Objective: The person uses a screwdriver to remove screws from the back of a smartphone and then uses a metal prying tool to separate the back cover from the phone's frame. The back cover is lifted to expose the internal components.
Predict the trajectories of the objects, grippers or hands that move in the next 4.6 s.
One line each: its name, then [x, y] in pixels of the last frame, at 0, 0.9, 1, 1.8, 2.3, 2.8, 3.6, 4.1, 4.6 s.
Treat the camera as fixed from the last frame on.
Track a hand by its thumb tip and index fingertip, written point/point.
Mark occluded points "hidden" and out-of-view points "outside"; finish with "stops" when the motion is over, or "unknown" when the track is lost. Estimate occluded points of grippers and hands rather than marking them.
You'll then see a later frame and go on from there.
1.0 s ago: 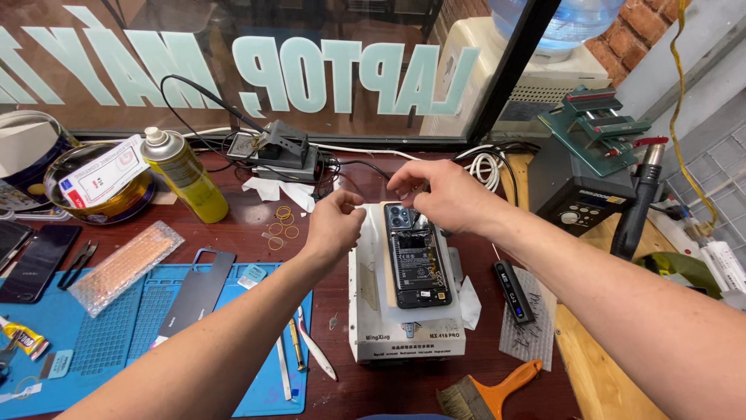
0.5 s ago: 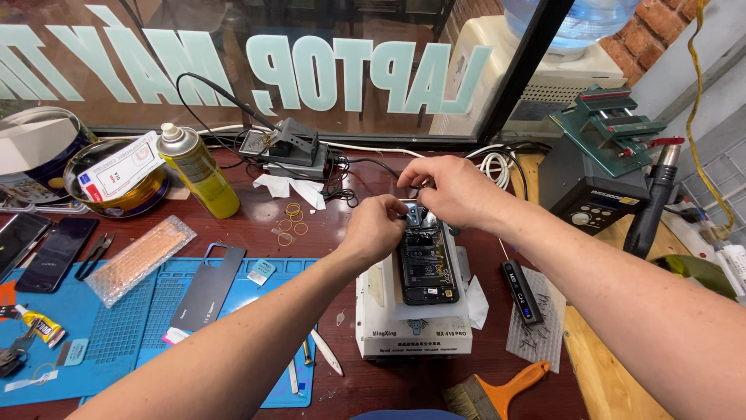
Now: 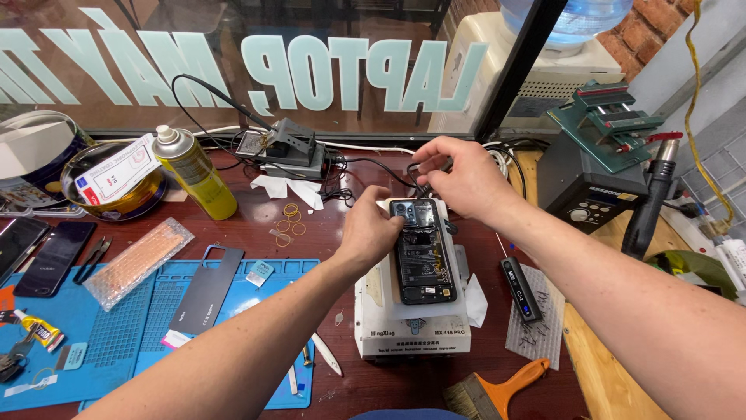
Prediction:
thin dark metal hand tool: [429, 183] [413, 177] [414, 177] [397, 188] [395, 180] [398, 183] [429, 176] [451, 190] [452, 198]
left hand: [400, 219]/[388, 197] [399, 218]/[393, 199] [398, 218]/[392, 200] [399, 219]/[394, 200] [395, 223]/[394, 200] [396, 223]/[394, 199] [391, 205]/[403, 192] [383, 203]/[399, 195] [383, 199]/[398, 186]
right hand: [434, 174]/[417, 163] [413, 169]/[399, 157] [414, 169]/[400, 157] [388, 174]/[379, 169] [389, 164]/[366, 157] [394, 169]/[370, 157] [428, 169]/[413, 157] [445, 186]/[432, 175] [445, 193]/[434, 183]

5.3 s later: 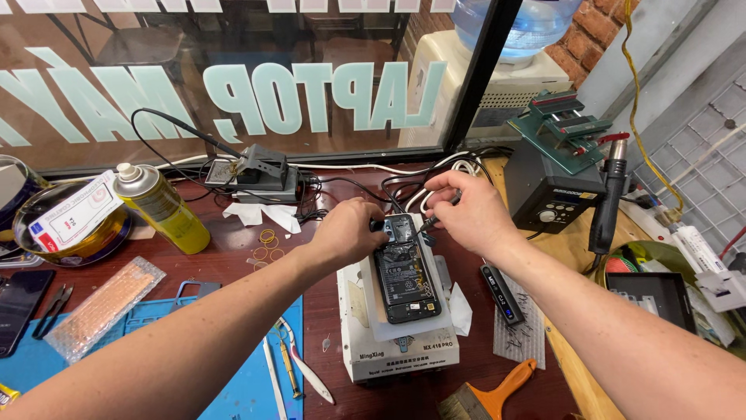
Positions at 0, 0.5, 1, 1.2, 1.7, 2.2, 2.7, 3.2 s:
thin dark metal hand tool: [436, 216] [431, 218] [425, 221] [424, 219] [414, 210] [409, 212] [409, 209] [419, 199]
right hand: [439, 204]/[428, 189] [432, 214]/[414, 198] [420, 212]/[417, 199] [418, 209]/[411, 201] [407, 208]/[391, 198] [408, 202]/[391, 195] [414, 213]/[393, 199] [421, 195]/[410, 179]

